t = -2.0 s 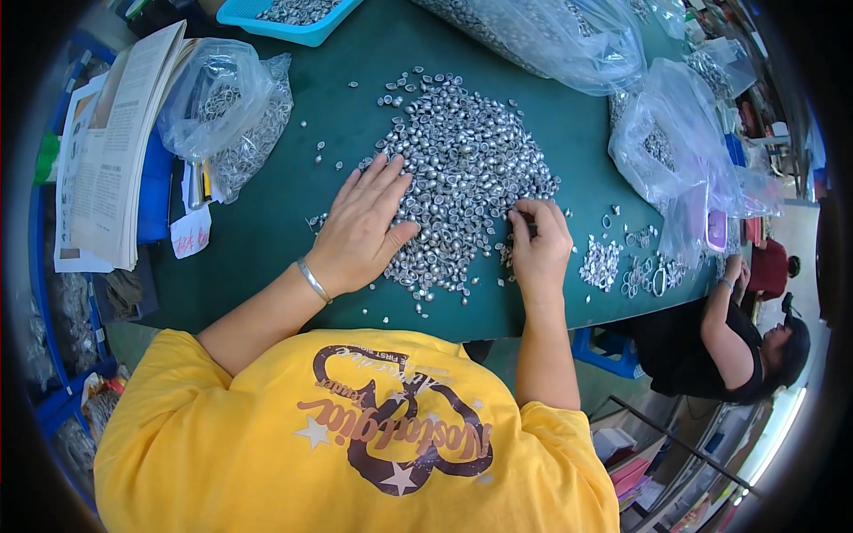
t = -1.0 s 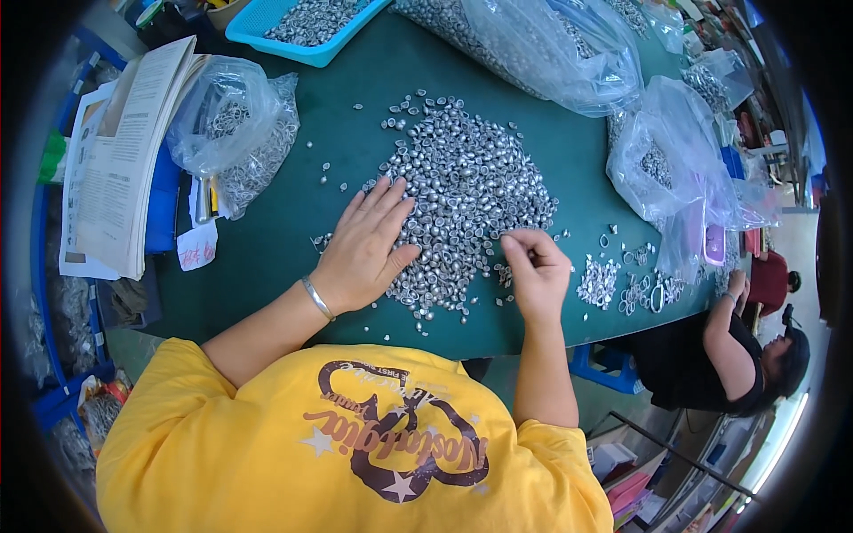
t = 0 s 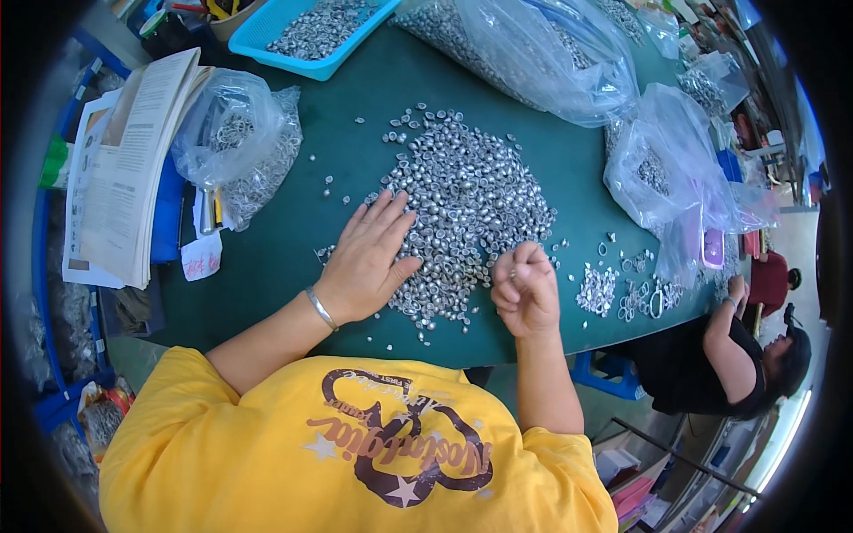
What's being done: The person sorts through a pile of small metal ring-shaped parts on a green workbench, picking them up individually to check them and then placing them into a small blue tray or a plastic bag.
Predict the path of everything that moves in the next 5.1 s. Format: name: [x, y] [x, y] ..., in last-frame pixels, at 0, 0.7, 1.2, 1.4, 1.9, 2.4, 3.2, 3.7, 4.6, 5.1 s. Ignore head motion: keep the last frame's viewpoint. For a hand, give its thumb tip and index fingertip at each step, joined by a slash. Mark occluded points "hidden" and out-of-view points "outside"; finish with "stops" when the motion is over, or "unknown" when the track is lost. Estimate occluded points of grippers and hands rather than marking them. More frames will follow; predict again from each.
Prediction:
small silver metal cap: hidden hidden hidden [466, 238] [499, 260] hidden hidden hidden hidden hidden
right hand: [522, 261]/[523, 267] [480, 258]/[484, 251] [476, 238]/[477, 228] [475, 243]/[475, 235] [508, 239]/[496, 237] [465, 258]/[467, 251] [467, 257]/[466, 251] [498, 263]/[498, 265] [444, 250]/[443, 242] [461, 252]/[451, 242]

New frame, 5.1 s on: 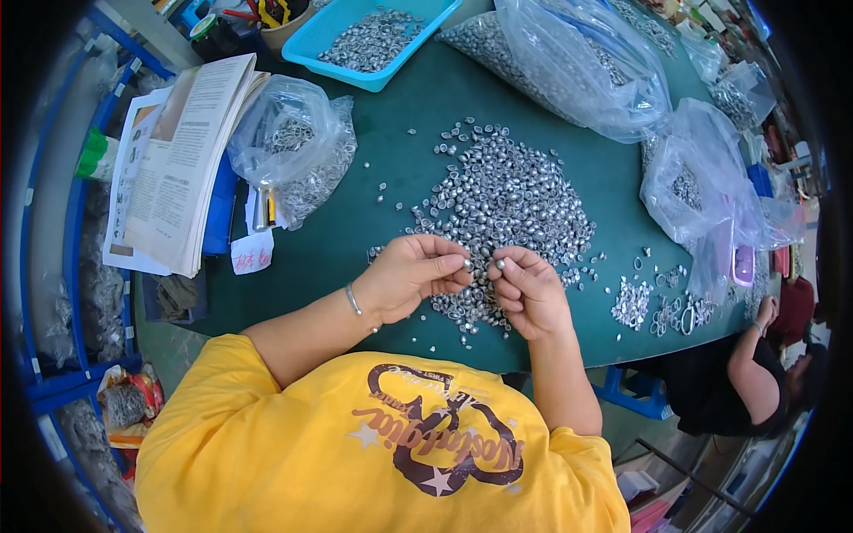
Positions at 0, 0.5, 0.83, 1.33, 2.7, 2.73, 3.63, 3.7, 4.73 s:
small silver metal cap: [500, 264] [514, 281] hidden hidden hidden hidden hidden hidden hidden
small silver metal cap: hidden hidden hidden hidden hidden hidden [455, 248] [432, 236] hidden
left hand: [456, 257]/[464, 255] [439, 254]/[453, 257] [461, 262]/[460, 256] [464, 268]/[462, 265] [462, 229]/[461, 224] [468, 227]/[467, 222] [443, 239]/[456, 242] [422, 225]/[436, 231] [479, 234]/[483, 242]
right hand: [506, 261]/[496, 251] [521, 273]/[508, 269] [486, 268]/[480, 258] [497, 265]/[498, 260] [501, 238]/[505, 235] [500, 237]/[504, 234] [541, 259]/[531, 264] [529, 258]/[522, 262] [521, 251]/[516, 233]

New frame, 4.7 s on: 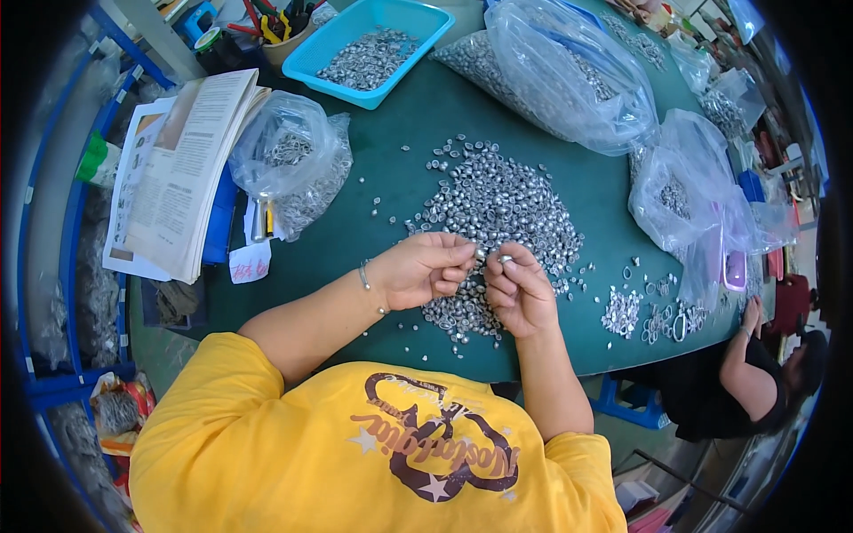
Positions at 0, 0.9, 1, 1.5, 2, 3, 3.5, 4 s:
left hand: [469, 246]/[473, 254] [431, 249]/[430, 242] [436, 255]/[435, 245] [456, 272]/[462, 262] [440, 237]/[440, 229] [472, 276]/[473, 270] stops
right hand: [510, 262]/[505, 245] [484, 246]/[483, 238] [485, 247]/[484, 239] [495, 270]/[485, 264] [477, 256]/[472, 250] [503, 277]/[497, 269] [501, 282]/[496, 275] [496, 277]/[491, 267]

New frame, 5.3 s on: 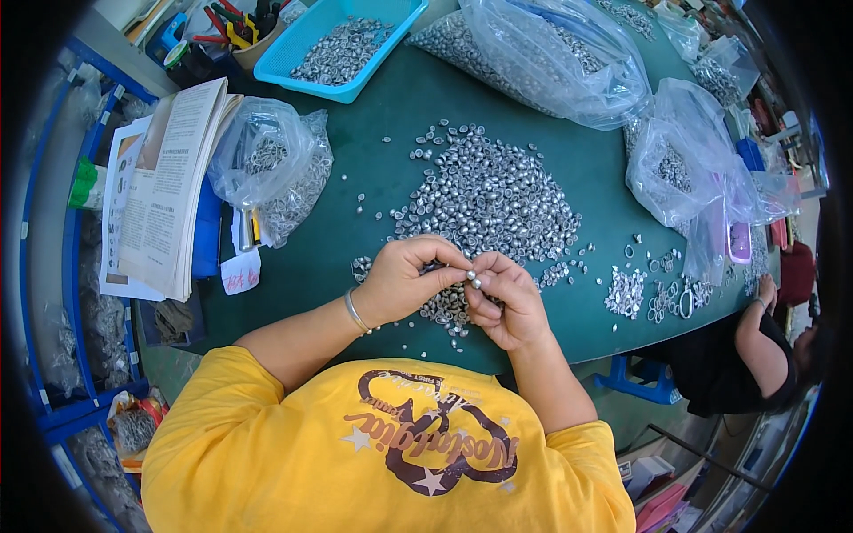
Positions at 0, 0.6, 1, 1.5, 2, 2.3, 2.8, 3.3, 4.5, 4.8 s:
small silver metal cap: [471, 274] [469, 277] [397, 111] hidden hidden hidden hidden hidden hidden hidden
left hand: [461, 276]/[464, 267] [460, 275]/[461, 266] [386, 118]/[393, 116] [408, 142]/[414, 133] [473, 255]/[477, 250] [469, 243]/[475, 240] [514, 276]/[526, 261] unknown

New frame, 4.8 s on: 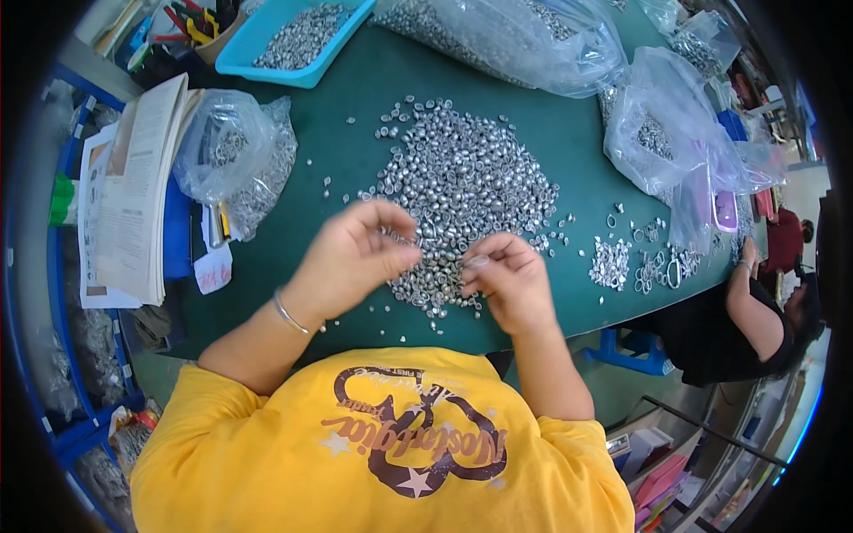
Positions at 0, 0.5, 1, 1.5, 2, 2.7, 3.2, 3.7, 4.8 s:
small silver metal cap: hidden hidden [495, 231] [510, 241] [495, 245] hidden hidden hidden hidden
left hand: [412, 253]/[412, 230] [404, 251]/[408, 238] [409, 253]/[410, 239] [405, 247]/[409, 238] [407, 246]/[424, 234] [430, 241]/[426, 235] [423, 233]/[427, 230] [419, 243]/[417, 234] [384, 198]/[402, 203]
right hand: [473, 263]/[473, 249] [484, 216]/[481, 210] [495, 235]/[494, 227] [517, 238]/[505, 222] [504, 242]/[495, 234] [474, 250]/[478, 246] [485, 262]/[476, 252] [444, 231]/[450, 231] [441, 240]/[431, 227]

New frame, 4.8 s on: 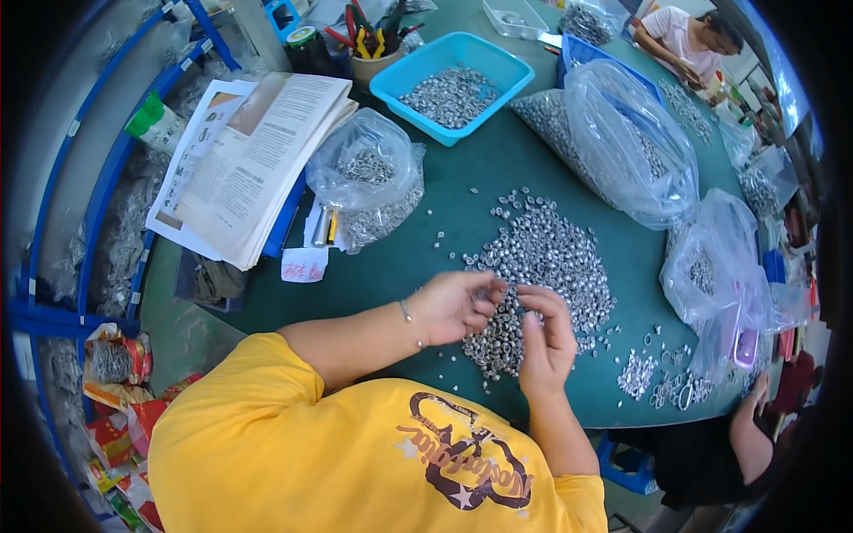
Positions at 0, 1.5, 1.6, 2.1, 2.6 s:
left hand: [489, 267]/[501, 277] [521, 348]/[524, 340] [517, 345]/[522, 337] [411, 174]/[415, 161] outside
right hand: [530, 318]/[526, 305] [533, 347]/[536, 343] [531, 348]/[537, 343] [554, 353]/[555, 351] [563, 454]/[565, 450]

